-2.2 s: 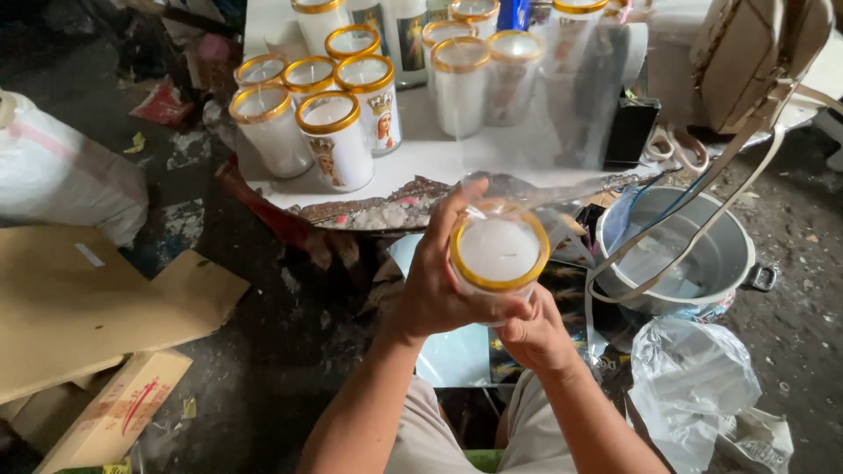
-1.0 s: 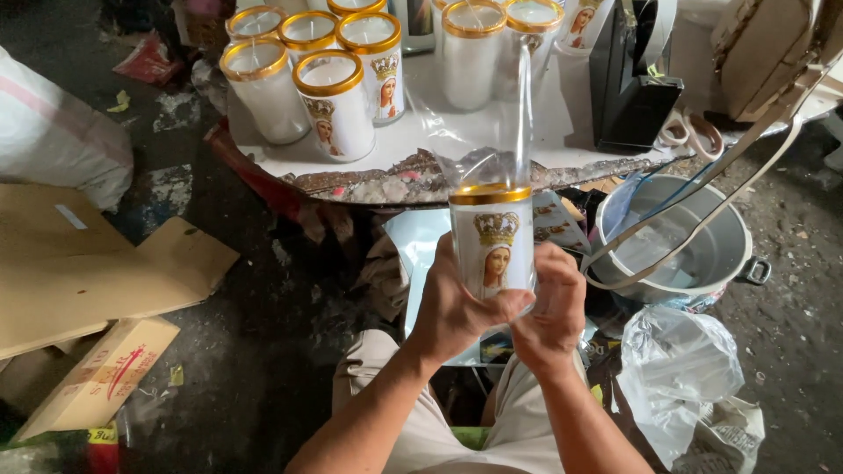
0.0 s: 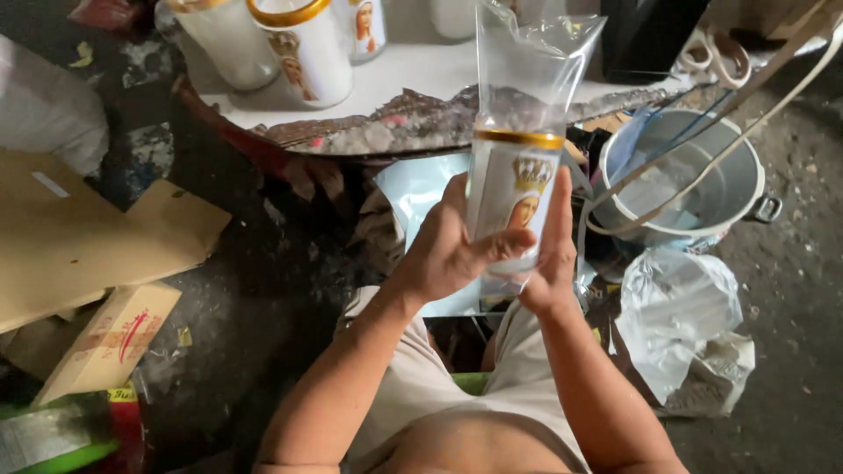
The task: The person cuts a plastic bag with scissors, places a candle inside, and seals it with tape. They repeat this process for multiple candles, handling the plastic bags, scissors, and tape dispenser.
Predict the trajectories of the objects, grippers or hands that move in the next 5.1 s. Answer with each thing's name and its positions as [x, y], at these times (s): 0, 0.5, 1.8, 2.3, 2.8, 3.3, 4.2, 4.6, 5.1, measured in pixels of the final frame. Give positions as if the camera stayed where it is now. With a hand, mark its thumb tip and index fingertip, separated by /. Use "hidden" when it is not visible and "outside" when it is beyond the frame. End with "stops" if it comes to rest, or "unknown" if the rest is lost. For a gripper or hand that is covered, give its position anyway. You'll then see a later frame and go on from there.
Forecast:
white glass candle with gold rim and Virgin Mary label: [514, 204] [532, 167] [503, 224] [474, 268] [408, 326] [364, 329] [376, 328] [376, 355] [377, 401]
clear plastic bag: [523, 118] [538, 103] [540, 256] [512, 300] [411, 315] [358, 314] [376, 323] [392, 343] [408, 384]
left hand: [528, 239]/[527, 195] [502, 221]/[530, 185] [568, 348]/[593, 347] [569, 384]/[593, 391] [387, 311]/[390, 292] [345, 320]/[329, 283] [375, 322]/[382, 317] [381, 338]/[392, 342] [396, 363]/[437, 321]
right hand: [512, 264]/[566, 171] [523, 223]/[582, 151] [507, 231]/[529, 191] [494, 289]/[496, 274] [459, 283]/[457, 259] [366, 312]/[365, 313] [386, 345]/[372, 309] [388, 348]/[394, 341] [448, 389]/[428, 382]

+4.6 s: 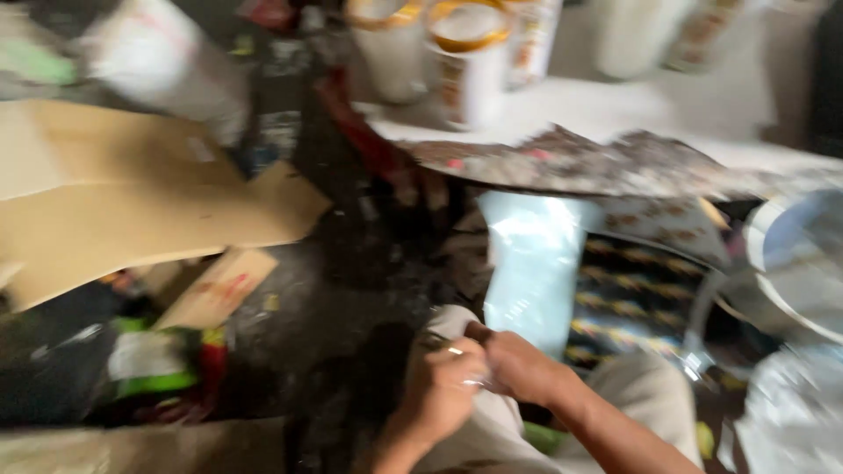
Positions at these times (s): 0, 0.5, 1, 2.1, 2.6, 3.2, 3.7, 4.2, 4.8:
white glass candle with gold rim and Virgin Mary label: [462, 385] [461, 438] [544, 462] [573, 408] [599, 420] [632, 384] [623, 387] [581, 422] [559, 411]
clear plastic bag: [477, 375] [497, 430] outside [598, 394] [611, 393] [640, 369] [638, 363] [587, 391] [561, 382]
left hand: [469, 368]/[481, 376] [485, 402]/[532, 368] [511, 442]/[589, 449] [600, 443]/[614, 371] [590, 449]/[629, 375] [630, 421]/[637, 326] [638, 433]/[633, 349] [591, 466]/[602, 416] [575, 441]/[569, 387]
right hand: [469, 378]/[476, 373] [553, 458]/[523, 437] outside [623, 388]/[601, 375] [616, 365]/[597, 355] [638, 357]/[629, 331] [638, 340]/[631, 328] [643, 335]/[643, 315] outside

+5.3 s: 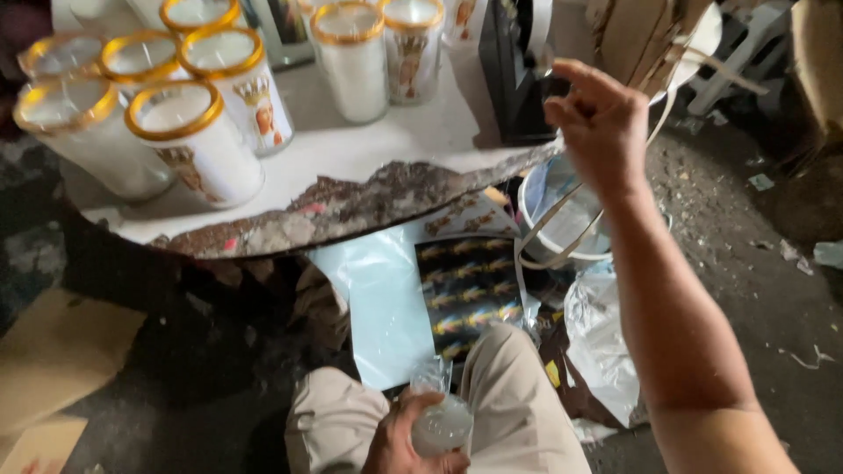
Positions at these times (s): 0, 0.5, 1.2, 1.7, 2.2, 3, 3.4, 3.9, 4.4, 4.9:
white glass candle with gold rim and Virgin Mary label: [441, 429] [436, 441] [440, 435] [442, 438] [430, 405] [386, 125] [390, 138] [384, 140] [401, 145] [394, 156]
clear plastic bag: [435, 402] [433, 400] [433, 405] [432, 411] [426, 385] [360, 95] [365, 99] [361, 101] [385, 102] [393, 147]
scissors with pale handles: hidden hidden hidden hidden hidden [586, 114] [608, 81] [485, 97] [496, 107] [470, 112]
left hand: [458, 456]/[439, 396] [411, 416]/[441, 390] [455, 461]/[430, 392] [462, 465]/[426, 403] [447, 441]/[421, 375] [429, 130]/[351, 79] [410, 150]/[357, 85] [400, 143]/[350, 80] [381, 107]/[389, 60] [409, 58]/[419, 38]
right hand: [553, 104]/[556, 70] [472, 337]/[474, 341] [464, 402]/[442, 389] [481, 419]/[473, 398] [461, 387]/[464, 380] [578, 144]/[595, 140] [607, 161]/[606, 89] [525, 161]/[496, 72] [531, 156]/[509, 118] [490, 147]/[473, 123]

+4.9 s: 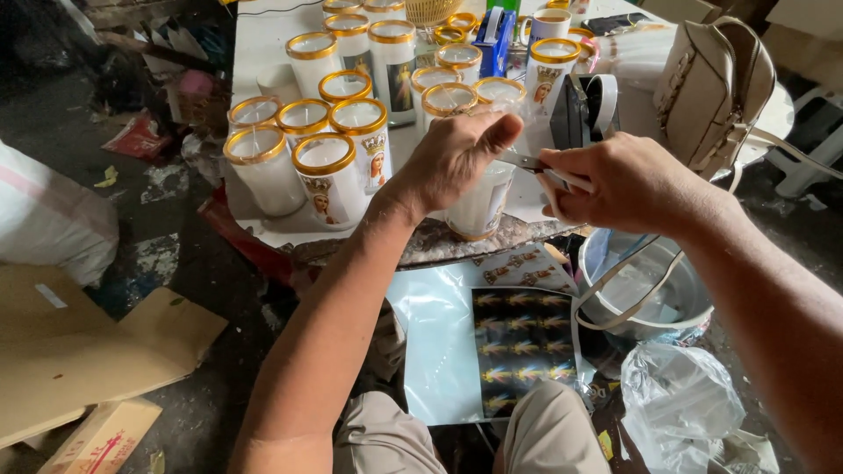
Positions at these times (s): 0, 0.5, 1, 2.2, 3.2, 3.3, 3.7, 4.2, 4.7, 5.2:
white glass candle with gold rim and Virgin Mary label: [479, 198] [483, 182] [493, 174] [505, 173] [504, 181] [503, 181] [506, 176] [509, 182] [498, 185] [486, 172]
clear plastic bag: [479, 191] [484, 173] [494, 165] [506, 163] [504, 169] [503, 169] [506, 164] [511, 169] [498, 179] [485, 163]
scissors with pale handles: [543, 170] [673, 143] [649, 178] hidden [647, 173] stops
left hand: [508, 129]/[509, 115] [443, 220]/[402, 225] [506, 202]/[444, 130] [518, 177]/[493, 139] [520, 161]/[516, 145] [513, 155]/[513, 131] [512, 166]/[493, 119] [524, 171]/[488, 109] [529, 223]/[463, 157] [525, 184]/[437, 131]
right hand: [557, 198]/[544, 179] [672, 159]/[679, 127] [640, 158]/[638, 147] [624, 174]/[614, 145] [505, 120]/[529, 76] [501, 121]/[524, 81] [502, 112]/[529, 82] [512, 141]/[506, 135] [475, 182]/[488, 129] [534, 150]/[528, 141]

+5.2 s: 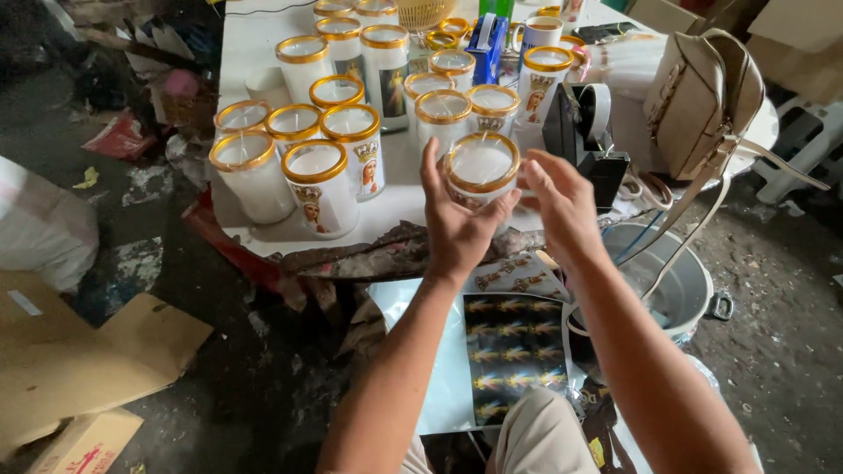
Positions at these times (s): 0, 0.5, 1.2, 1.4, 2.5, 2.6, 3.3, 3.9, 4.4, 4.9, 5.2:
white glass candle with gold rim and Virgin Mary label: [481, 180] [488, 178] [485, 171] [484, 169] [487, 168] [488, 167] [479, 155] stops
clear plastic bag: [481, 171] [490, 158] [486, 155] [484, 156] [489, 157] [490, 156] [481, 146] stops
left hand: [520, 194]/[432, 138] [525, 194]/[457, 126] [523, 191]/[447, 126] [523, 191]/[447, 124] [516, 185]/[441, 122] [528, 183]/[438, 116] [509, 159]/[446, 113] [504, 164]/[445, 116] [505, 167]/[444, 118] stops
right hand: [530, 159]/[523, 149] [514, 170]/[510, 140] [514, 155]/[510, 147] [531, 140]/[528, 138] [516, 169]/[513, 183] [515, 170]/[511, 183] [622, 122]/[620, 127] [629, 157]/[648, 146] [603, 198]/[620, 167] [601, 201]/[598, 153] [513, 192]/[496, 147]

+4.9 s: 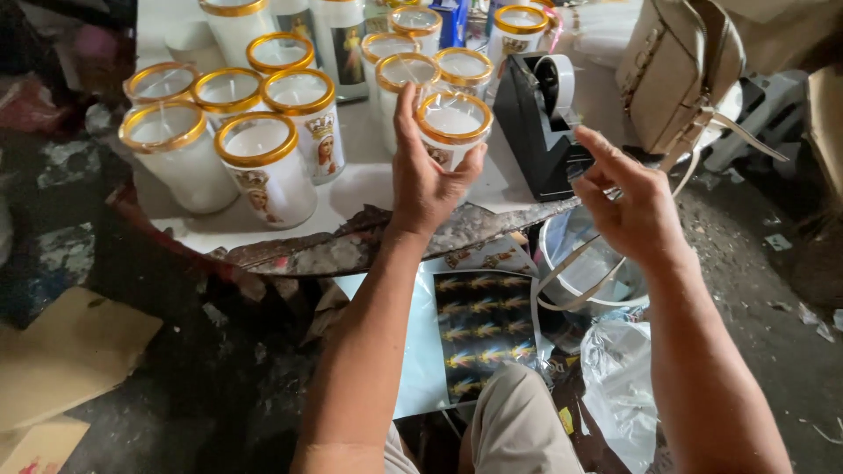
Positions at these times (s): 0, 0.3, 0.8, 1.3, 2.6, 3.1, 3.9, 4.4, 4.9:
white glass candle with gold rim and Virgin Mary label: [453, 136] [449, 135] [442, 133] [440, 133] [442, 158] [443, 167] [447, 168] stops
clear plastic bag: [453, 125] [448, 124] [441, 123] [439, 123] [442, 148] [450, 153] [455, 154] [458, 155] [457, 162]
left hand: [479, 149]/[410, 87] [478, 149]/[408, 87] [474, 153]/[404, 86] [477, 149]/[404, 86] [453, 174]/[389, 80] [481, 170]/[460, 87] [474, 163]/[474, 101] [478, 163]/[471, 94] [478, 165]/[471, 92]
right hand: [582, 179]/[581, 128] [494, 174]/[475, 122] [466, 152]/[444, 119] [439, 145]/[443, 106] [499, 140]/[494, 116] [475, 119]/[483, 140] [480, 115]/[493, 148] [634, 116]/[626, 135] [622, 184]/[625, 174]

